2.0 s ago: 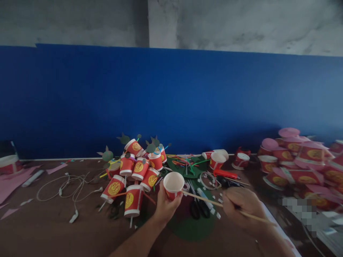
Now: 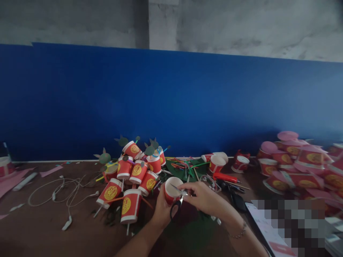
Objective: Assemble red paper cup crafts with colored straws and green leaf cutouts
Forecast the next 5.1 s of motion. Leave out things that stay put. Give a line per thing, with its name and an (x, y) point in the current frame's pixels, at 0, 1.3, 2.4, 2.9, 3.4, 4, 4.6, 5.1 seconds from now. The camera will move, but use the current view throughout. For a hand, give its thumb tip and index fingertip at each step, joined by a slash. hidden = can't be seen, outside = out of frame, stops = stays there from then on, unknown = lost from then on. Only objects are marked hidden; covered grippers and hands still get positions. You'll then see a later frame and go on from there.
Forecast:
wooden chopstick: (198, 179) (198, 179) (198, 179) (198, 179) (198, 179) (198, 179) (203, 187) (215, 205)
black-handled scissors: (181, 198) (181, 197) (181, 200) (178, 197) (177, 194) (198, 203) (195, 216) (195, 216)
left hand: (180, 202)/(173, 182) (180, 203)/(174, 184) (180, 204)/(173, 188) (178, 201)/(172, 186) (178, 197)/(173, 184) (175, 193)/(167, 181) (178, 197)/(167, 182) (180, 198)/(172, 186)
right hand: (186, 196)/(176, 191) (184, 195)/(176, 190) (183, 197)/(176, 196) (181, 195)/(173, 191) (178, 193)/(172, 187) (202, 200)/(191, 195) (207, 189)/(201, 185) (202, 205)/(195, 210)

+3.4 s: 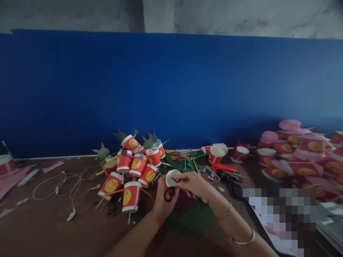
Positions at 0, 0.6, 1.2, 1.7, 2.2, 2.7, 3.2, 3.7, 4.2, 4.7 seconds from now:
wooden chopstick: (197, 168) (197, 168) (202, 179) (211, 202) (203, 201) (220, 156) (193, 185) (191, 184) (189, 188) (187, 190)
black-handled scissors: (176, 186) (197, 194) (194, 206) stops
right hand: (177, 185)/(171, 179) (201, 190)/(190, 187) (206, 180)/(200, 176) (200, 196)/(193, 201) (196, 197)/(190, 202) (210, 159)/(204, 161) (191, 180)/(193, 192) (189, 182)/(192, 193) (190, 189)/(189, 194) (189, 189)/(188, 200)

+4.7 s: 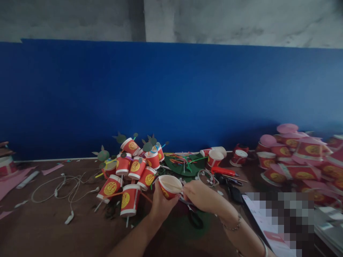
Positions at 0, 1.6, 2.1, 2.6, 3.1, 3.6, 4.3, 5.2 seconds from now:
red paper cup: (170, 187) (186, 205) (175, 192) stops
wooden chopstick: (183, 191) hidden (178, 177) (212, 161) (180, 171) stops
left hand: (177, 193)/(166, 181) (192, 217)/(190, 195) (183, 202)/(172, 181) (180, 201)/(175, 182) (181, 198)/(173, 180) (179, 198)/(174, 181) stops

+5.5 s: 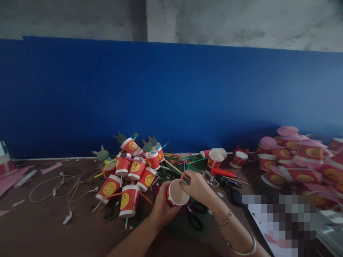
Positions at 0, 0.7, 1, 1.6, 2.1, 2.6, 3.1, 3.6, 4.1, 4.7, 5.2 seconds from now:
red paper cup: (177, 193) (178, 194) (179, 195) (178, 188) (179, 196) (180, 195) (180, 198) (182, 197) (171, 189) (170, 187) (169, 187)
wooden chopstick: (180, 173) (178, 174) (179, 175) (181, 173) (176, 180) (175, 183) (176, 182) (175, 182) (186, 160) (212, 162) (209, 188)
left hand: (180, 202)/(176, 184) (179, 204)/(177, 185) (181, 204)/(178, 186) (179, 198)/(173, 181) (182, 205)/(177, 187) (179, 203)/(177, 187) (177, 202)/(176, 190) (187, 214)/(179, 185) (178, 197)/(169, 180) (179, 197)/(170, 182) (178, 194)/(169, 180)
right hand: (183, 182)/(183, 183) (184, 183)/(183, 186) (185, 183)/(183, 187) (187, 182)/(188, 186) (185, 185)/(177, 186) (188, 184)/(181, 185) (189, 185)/(183, 187) (187, 184)/(182, 186) (190, 165)/(184, 165) (200, 166)/(196, 170) (188, 173)/(189, 187)

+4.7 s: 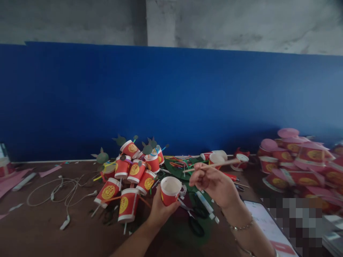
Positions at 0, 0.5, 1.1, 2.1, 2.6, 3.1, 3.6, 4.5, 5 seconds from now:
red paper cup: (170, 191) (169, 190) (169, 191) (169, 193) (170, 192) (174, 203) (190, 217) (182, 205) (178, 200)
wooden chopstick: (212, 166) (210, 193) (206, 199) (197, 204) (182, 200) (176, 199) (188, 206) (200, 184) (199, 198)
left hand: (179, 201)/(170, 186) (178, 199)/(169, 183) (178, 199)/(170, 183) (181, 204)/(172, 185) (179, 203)/(170, 185) (188, 223)/(182, 193) (197, 241)/(192, 205) (189, 227)/(178, 189) (186, 215)/(175, 188)
right hand: (201, 170)/(196, 173) (188, 176)/(189, 191) (183, 180)/(183, 193) (177, 184)/(181, 197) (186, 197)/(185, 204) (180, 221)/(175, 213) (175, 183)/(178, 193) (196, 169)/(196, 176) (191, 182)/(191, 187)

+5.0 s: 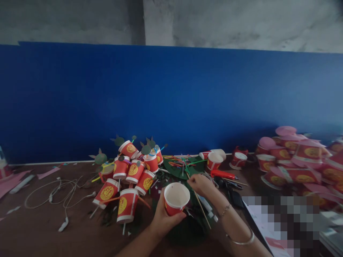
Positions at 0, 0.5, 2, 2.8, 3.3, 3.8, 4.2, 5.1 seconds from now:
red paper cup: (176, 199) (163, 185) (163, 182) (164, 183) (165, 184) (166, 183) (171, 188) (168, 185)
black-handled scissors: (192, 216) (191, 215) (183, 212) (182, 214) (183, 214) (186, 217) (185, 210) (204, 231)
left hand: (184, 214)/(173, 188) (168, 190)/(162, 178) (160, 177)/(166, 183) (161, 179)/(168, 185) (165, 181)/(167, 183) (166, 181)/(169, 184) (173, 188)/(174, 186) (168, 186)/(169, 184)
right hand: (189, 181)/(190, 186) (196, 210)/(186, 204) (178, 202)/(176, 220) (175, 200)/(169, 204) (176, 199)/(170, 207) (179, 198)/(170, 206) (179, 207)/(180, 218) (190, 219)/(191, 233)

